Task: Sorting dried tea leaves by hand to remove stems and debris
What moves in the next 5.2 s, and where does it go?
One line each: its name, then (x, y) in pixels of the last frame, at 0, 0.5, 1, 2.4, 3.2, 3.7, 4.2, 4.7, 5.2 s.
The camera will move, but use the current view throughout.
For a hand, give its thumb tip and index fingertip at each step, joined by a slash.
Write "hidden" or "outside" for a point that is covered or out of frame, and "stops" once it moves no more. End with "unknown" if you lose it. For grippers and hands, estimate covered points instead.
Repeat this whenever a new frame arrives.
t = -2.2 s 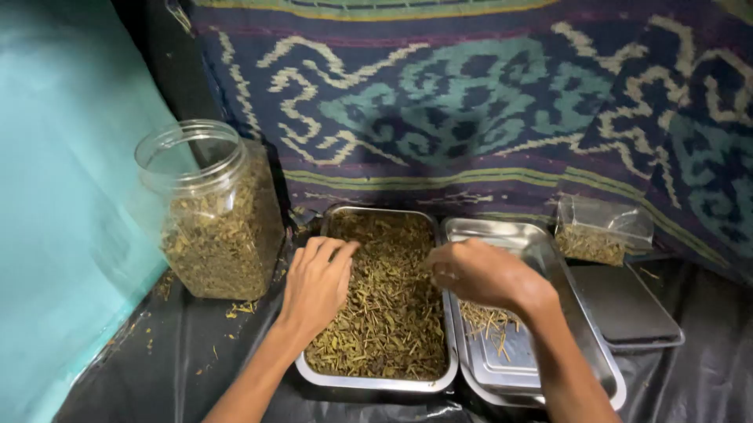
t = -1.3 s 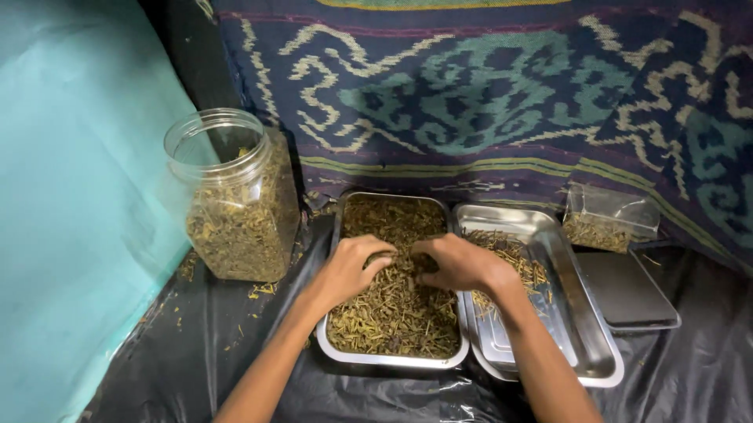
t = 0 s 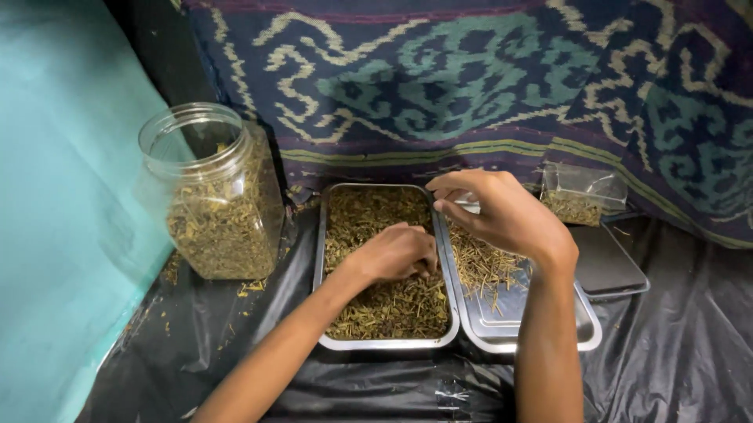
dried tea sprig: hidden (419, 214) (415, 218) (410, 202) (419, 211) (420, 213) (423, 213) (427, 208) hidden
left hand: (429, 270)/(426, 269) (418, 229)/(418, 228) (410, 218)/(414, 220) (415, 217)/(421, 185) (419, 217)/(420, 185) (419, 217)/(417, 175) (418, 209)/(413, 176) stops
right hand: (443, 205)/(428, 197) (427, 219)/(419, 219) (431, 229)/(419, 221) (426, 223)/(412, 216) (510, 220)/(501, 208) (428, 222)/(422, 222) (494, 216)/(483, 211) (445, 220)/(437, 222) (450, 213)/(438, 211)

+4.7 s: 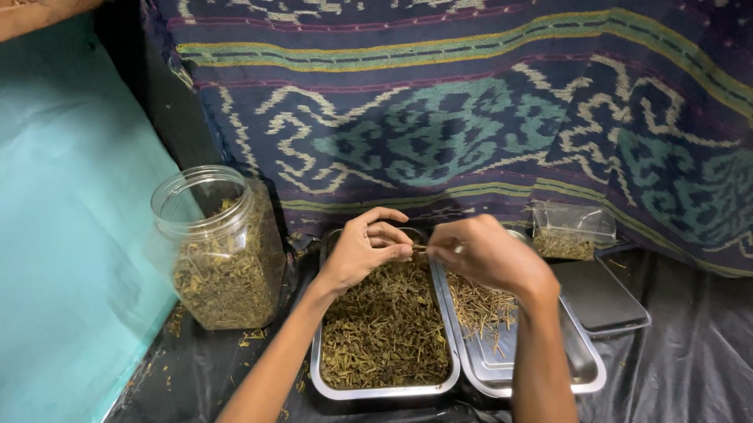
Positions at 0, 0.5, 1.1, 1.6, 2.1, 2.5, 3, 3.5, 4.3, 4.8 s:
left hand: (412, 251)/(406, 219) (414, 250)/(407, 220) (400, 263)/(407, 253) (388, 302)/(390, 295) (374, 288)/(373, 284) (390, 294)/(388, 287) (393, 278)/(391, 278) (399, 270)/(401, 270) (408, 272)/(408, 276) (402, 267)/(401, 270)
right hand: (436, 261)/(429, 262) (441, 253)/(430, 252) (484, 259)/(475, 260) (468, 253)/(460, 255) (461, 251)/(456, 247) (454, 253)/(450, 245) (430, 270)/(428, 260) (419, 268)/(418, 272) (418, 272)/(409, 272) (465, 263)/(459, 262)

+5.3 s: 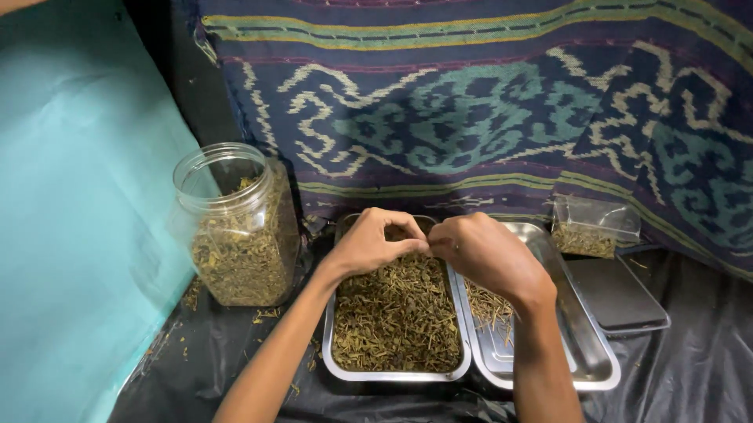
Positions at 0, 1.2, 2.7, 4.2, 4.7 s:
left hand: (428, 248)/(427, 246) (403, 272)/(403, 273) (391, 284)/(399, 280) (387, 282)/(391, 278) (387, 282)/(389, 283)
right hand: (431, 259)/(433, 261) (476, 251)/(471, 234) (474, 250)/(469, 230) (462, 253)/(459, 242) (454, 252)/(455, 241)

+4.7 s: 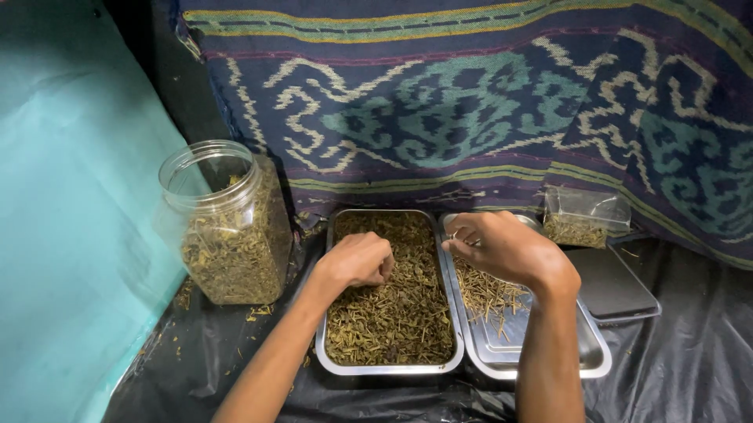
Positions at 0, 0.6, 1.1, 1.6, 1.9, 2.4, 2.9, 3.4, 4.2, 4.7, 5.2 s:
thin tea stem: hidden hidden (412, 246) (417, 252) (444, 248) hidden hidden hidden hidden hidden hidden
left hand: (381, 279)/(384, 280) (393, 268)/(393, 264) (404, 253)/(410, 228) (412, 252)/(429, 222) (415, 256)/(433, 222) (369, 278)/(368, 268) (386, 269)/(383, 268) (404, 258)/(399, 256) (385, 249)/(385, 246) (353, 291)/(368, 285) (386, 270)/(388, 269)
right hand: (446, 247)/(447, 237) (445, 252)/(442, 238) (427, 264)/(417, 252) (424, 264)/(413, 258) (430, 263)/(422, 257) (467, 246)/(460, 240) (446, 258)/(440, 253) (411, 273)/(408, 273) (435, 262)/(428, 263) (460, 244)/(447, 225) (449, 250)/(437, 235)

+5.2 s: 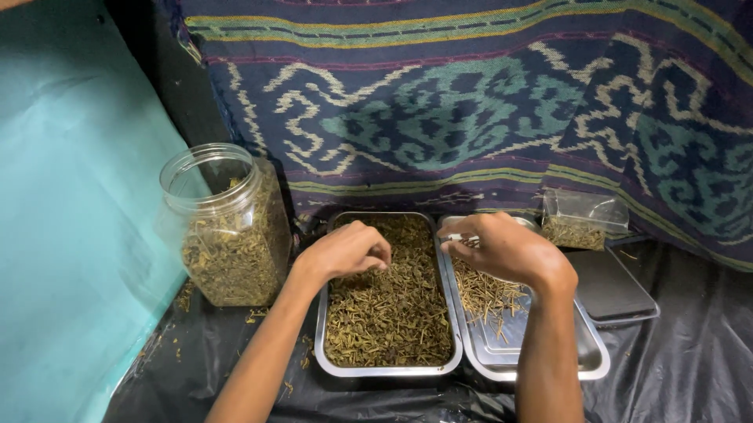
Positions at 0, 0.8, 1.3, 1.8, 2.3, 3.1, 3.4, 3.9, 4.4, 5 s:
left hand: (385, 272)/(386, 271) (405, 257)/(409, 239) (411, 254)/(418, 231) (384, 271)/(390, 265) (367, 282)/(375, 275) (369, 264)/(374, 261) (377, 255)/(385, 252) (407, 228)/(413, 213) (412, 221)/(413, 205) (423, 231)/(426, 211)
right hand: (446, 251)/(435, 236) (449, 265)/(440, 260) (423, 267)/(413, 264) (469, 240)/(468, 231) (454, 250)/(454, 237) (451, 247)/(449, 233) (448, 250)/(445, 232) (426, 264)/(412, 248) stops

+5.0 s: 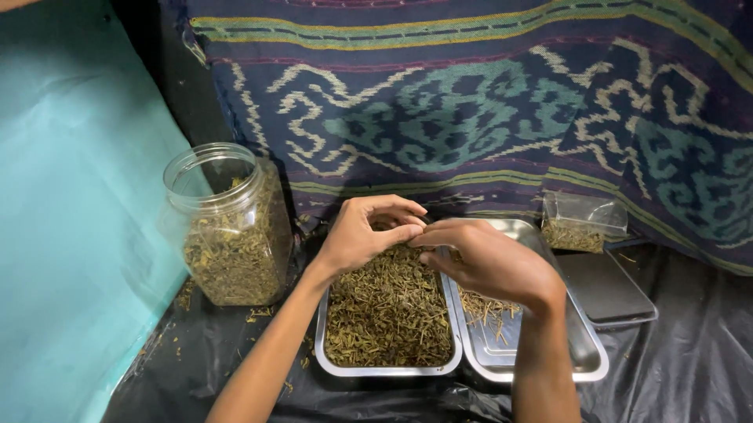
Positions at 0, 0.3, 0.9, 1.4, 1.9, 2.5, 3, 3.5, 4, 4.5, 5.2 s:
left hand: (423, 233)/(426, 213) (411, 229)/(419, 215) (359, 272)/(354, 274) (374, 256)/(368, 258) (384, 248)/(381, 255) (379, 239)/(376, 246) (374, 248)/(371, 249) (358, 274)/(359, 271) (350, 279)/(352, 273) (349, 272)/(350, 274) (386, 259)/(372, 262)
right hand: (423, 264)/(407, 251) (459, 248)/(444, 237) (450, 253)/(442, 230) (421, 264)/(415, 254) (407, 270)/(404, 267) (406, 265)/(396, 257) (456, 250)/(445, 248) (464, 244)/(456, 241) (458, 246)/(455, 238) (455, 246)/(451, 236) (427, 260)/(418, 253)

